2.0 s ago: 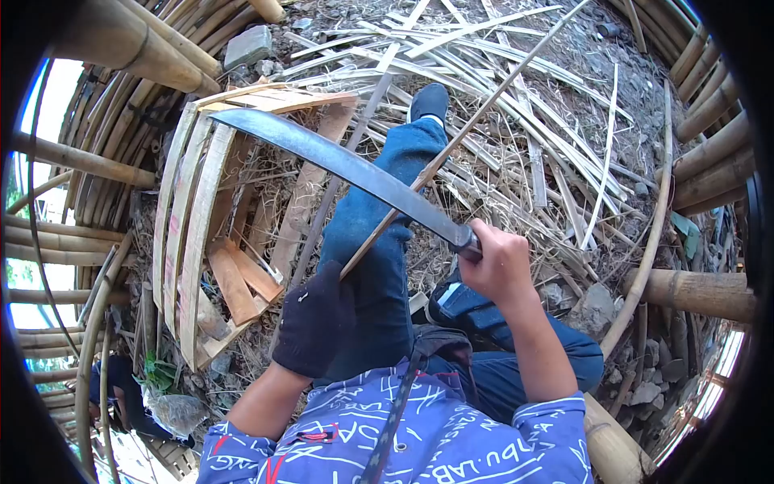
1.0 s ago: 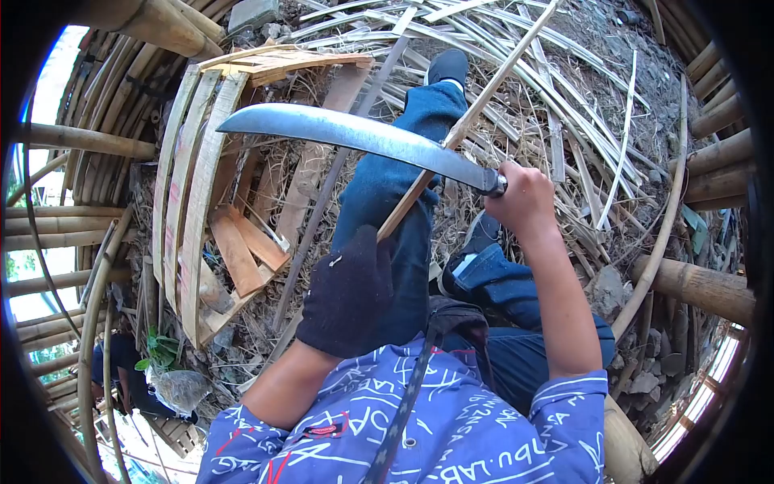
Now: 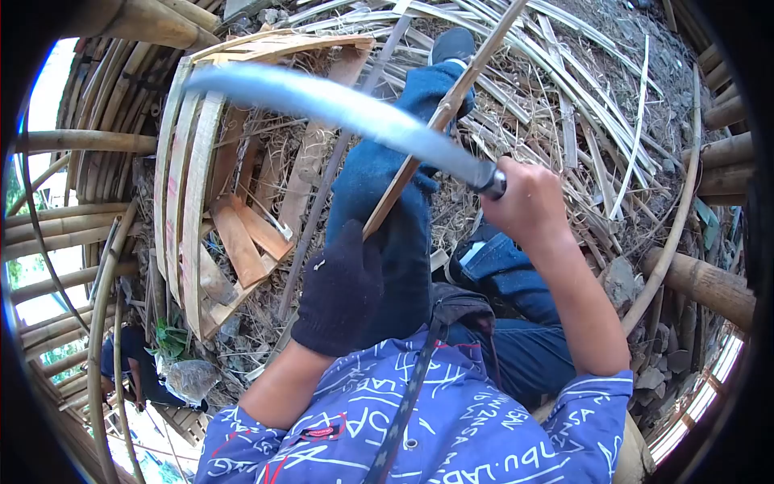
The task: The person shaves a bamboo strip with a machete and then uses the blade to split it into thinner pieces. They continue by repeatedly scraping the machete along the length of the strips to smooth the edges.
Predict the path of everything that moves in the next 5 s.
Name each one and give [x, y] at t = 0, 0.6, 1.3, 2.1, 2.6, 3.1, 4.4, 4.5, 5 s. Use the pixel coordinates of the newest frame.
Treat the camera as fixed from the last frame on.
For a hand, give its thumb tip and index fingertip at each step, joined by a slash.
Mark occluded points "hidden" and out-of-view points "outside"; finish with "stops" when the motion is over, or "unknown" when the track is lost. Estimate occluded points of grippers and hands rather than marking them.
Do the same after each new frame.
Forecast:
machete: [375, 119] [468, 70] [489, 53] [527, 151] [386, 120] [339, 155] [353, 137] [432, 81] [333, 179]
long bamboo strip: [443, 115] [433, 123] [447, 112] [452, 103] [451, 108] [426, 118] [430, 144] [434, 146] [423, 147]
left hand: [373, 237]/[364, 242] [368, 233]/[359, 238] [363, 239]/[353, 243] [374, 229]/[360, 236] [362, 238]/[356, 224] [345, 290]/[342, 271] [406, 257]/[391, 254] [408, 257]/[392, 257] [403, 244]/[393, 238]
right hand: [494, 178]/[505, 172] [518, 144]/[527, 143] [544, 132]/[552, 129] [516, 182]/[522, 190] [457, 226]/[463, 215] [431, 231]/[439, 208] [467, 191]/[475, 179] [499, 157]/[505, 155] [466, 204]/[469, 193]

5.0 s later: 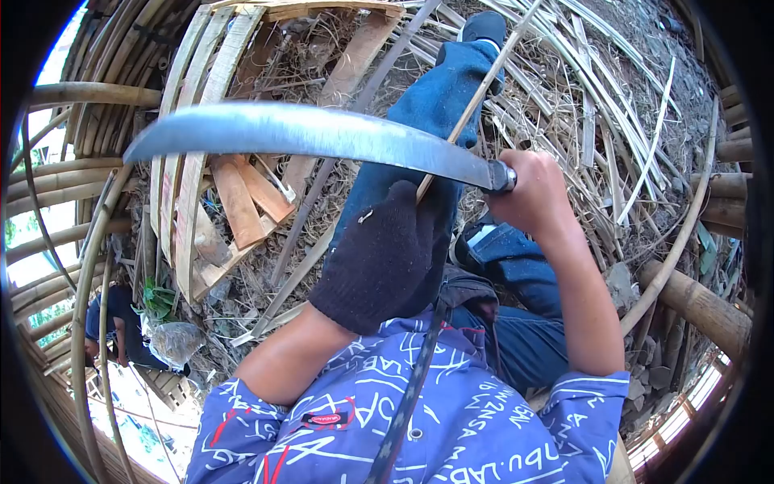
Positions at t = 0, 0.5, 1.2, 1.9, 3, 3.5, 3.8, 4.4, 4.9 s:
machete: [357, 138] [520, 69] [372, 136] [410, 84] [398, 93] [434, 66] [565, 58] [526, 37] [544, 76]
long bamboo strip: [467, 114] [468, 114] [466, 111] [454, 133] [461, 134] [467, 112] [485, 90] [495, 71] [499, 58]
left hand: [434, 213]/[422, 205] [423, 206]/[411, 206] [429, 210]/[423, 201] [426, 214]/[414, 211] [418, 213]/[413, 209] [414, 223]/[417, 205] [411, 214]/[415, 200] [417, 193]/[406, 220] [407, 167]/[402, 210]
right hand: [494, 182]/[497, 171] [534, 155]/[549, 151] [494, 191]/[509, 187] [521, 141]/[529, 146] [518, 140]/[525, 138] [536, 121]/[540, 120] [555, 112]/[556, 119] [539, 110]/[542, 114] [547, 118]/[550, 123]

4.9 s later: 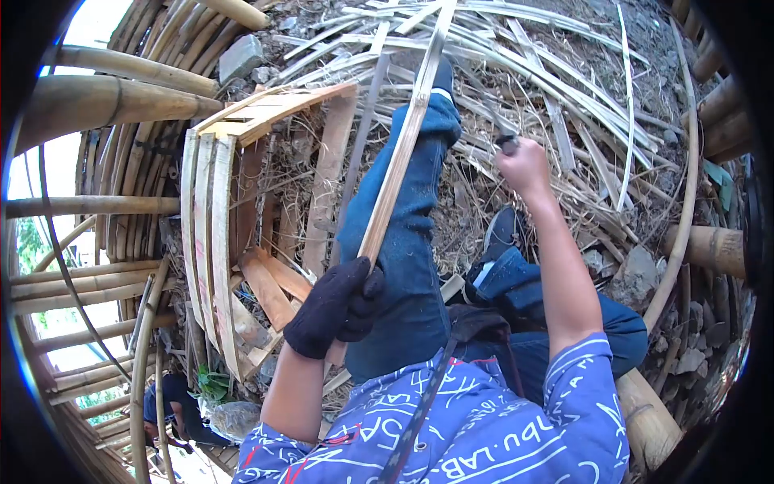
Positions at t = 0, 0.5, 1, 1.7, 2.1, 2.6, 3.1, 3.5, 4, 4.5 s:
machete: [486, 106] [590, 165] [589, 163] [616, 194] [610, 198] [606, 181] [555, 176] [476, 163] [437, 211] [431, 217]
long bamboo strip: [409, 133] [456, 144] [532, 161] [566, 185] [568, 192] [571, 209] [510, 196] [484, 206] [538, 198] [541, 202]
left hand: [360, 255]/[365, 289] [413, 262]/[413, 301] [502, 277]/[495, 285] [524, 284]/[507, 278] [517, 292]/[505, 292] [515, 331]/[509, 323] [399, 330]/[393, 328] [395, 326]/[389, 320] [492, 293]/[483, 274] [487, 295]/[480, 271]
right hand: [502, 147]/[507, 149] [577, 247]/[584, 254] [565, 247]/[570, 255] [581, 238]/[586, 244] [580, 236]/[582, 243] [569, 245]/[570, 250] [543, 261]/[547, 261] [511, 283]/[515, 276] [499, 290]/[504, 281] [521, 270]/[524, 263]

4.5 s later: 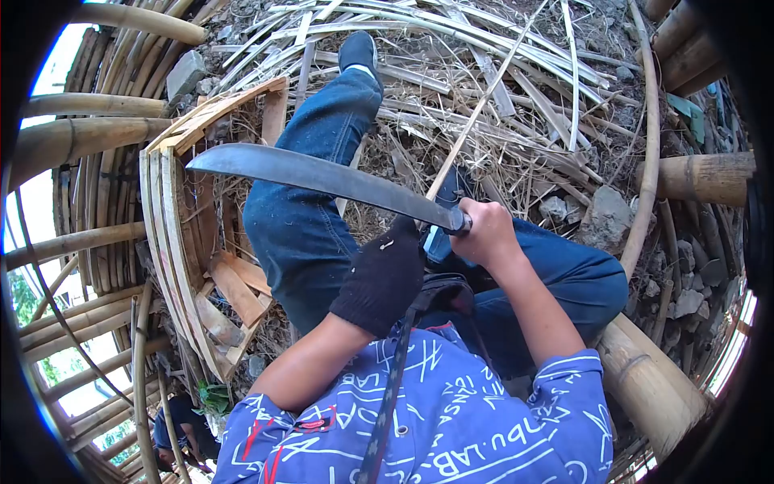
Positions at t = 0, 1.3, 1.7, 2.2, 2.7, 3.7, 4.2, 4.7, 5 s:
machete: [351, 184] [457, 97] [499, 84] [524, 101] [494, 108] [470, 116] [489, 104] [530, 97] [508, 95]
long bamboo strip: [457, 145] [424, 136] [459, 90] [474, 147] [470, 174] [467, 142] [442, 129] [439, 129] [436, 120]
left hand: [415, 251]/[405, 229] [380, 243]/[363, 240] [425, 243]/[416, 233] [425, 249]/[418, 244] [443, 262]/[434, 259] [418, 260]/[414, 271] [347, 313]/[341, 319] [309, 364]/[305, 370] [311, 358]/[307, 364]
right hand: [458, 222]/[460, 215] [476, 191]/[487, 197] [479, 191]/[487, 200] [491, 189]/[493, 198] [473, 196]/[480, 204] [462, 202]/[467, 209] [471, 197]/[478, 206] [489, 190]/[493, 199] [475, 194]/[484, 202]

